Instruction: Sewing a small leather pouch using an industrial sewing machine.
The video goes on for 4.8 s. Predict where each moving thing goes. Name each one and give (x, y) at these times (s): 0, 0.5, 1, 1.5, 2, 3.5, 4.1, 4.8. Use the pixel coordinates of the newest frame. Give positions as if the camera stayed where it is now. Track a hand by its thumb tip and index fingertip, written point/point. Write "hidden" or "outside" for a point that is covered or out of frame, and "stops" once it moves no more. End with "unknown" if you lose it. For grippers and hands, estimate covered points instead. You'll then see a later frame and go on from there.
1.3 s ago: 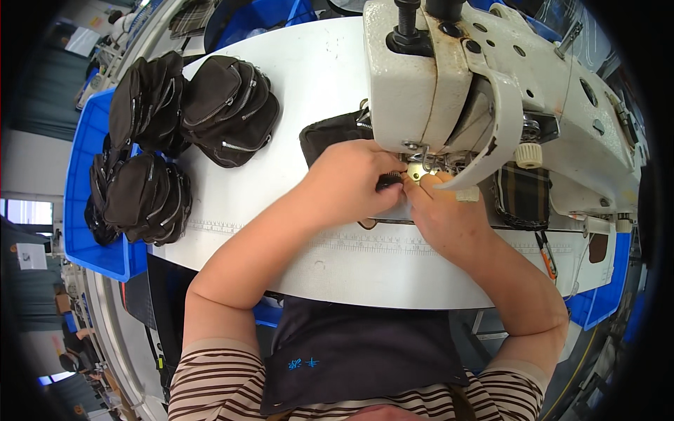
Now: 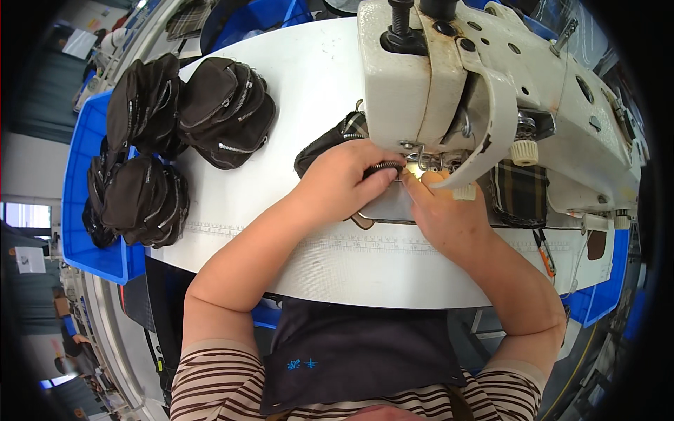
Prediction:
dark zippered pouch with plaid panel: (348, 160) (362, 188) (359, 186) (360, 188) (355, 193) (364, 195) stops
left hand: (391, 176)/(397, 164) (374, 151)/(383, 145) (382, 164)/(387, 148) (377, 153)/(385, 144) (360, 149)/(348, 130) (375, 196)/(395, 180) (380, 192)/(395, 172) (377, 185)/(392, 166)
right hand: (421, 197)/(409, 175) (416, 200)/(407, 188) (401, 221)/(394, 210) (410, 202)/(397, 186) (400, 217)/(397, 214) (405, 221)/(406, 212) (407, 224)/(407, 214) (413, 219)/(404, 206)

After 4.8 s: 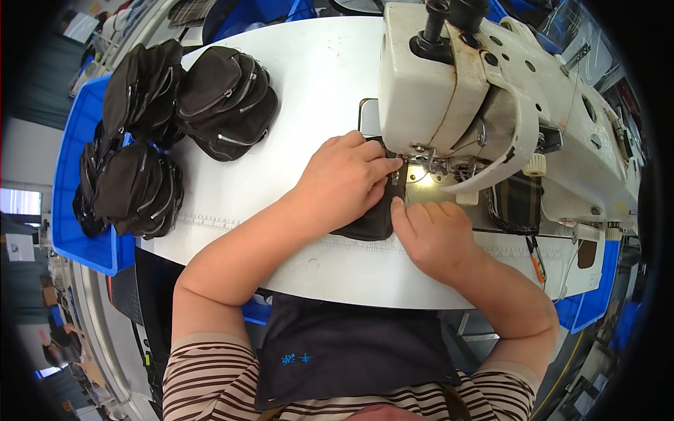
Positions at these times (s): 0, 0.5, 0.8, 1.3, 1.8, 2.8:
dark zippered pouch with plaid panel: (364, 191) (365, 191) (364, 186) (364, 179) (364, 162) (365, 160)
left hand: (376, 185)/(392, 167) (384, 199)/(404, 184) (377, 201)/(395, 180) (372, 197)/(392, 173) (370, 181)/(393, 157) (368, 179)/(389, 159)
right hand: (410, 220)/(403, 207) (405, 221)/(402, 220) (411, 221)/(403, 206) (413, 214)/(407, 193) (419, 205)/(419, 201) (415, 187)/(415, 180)

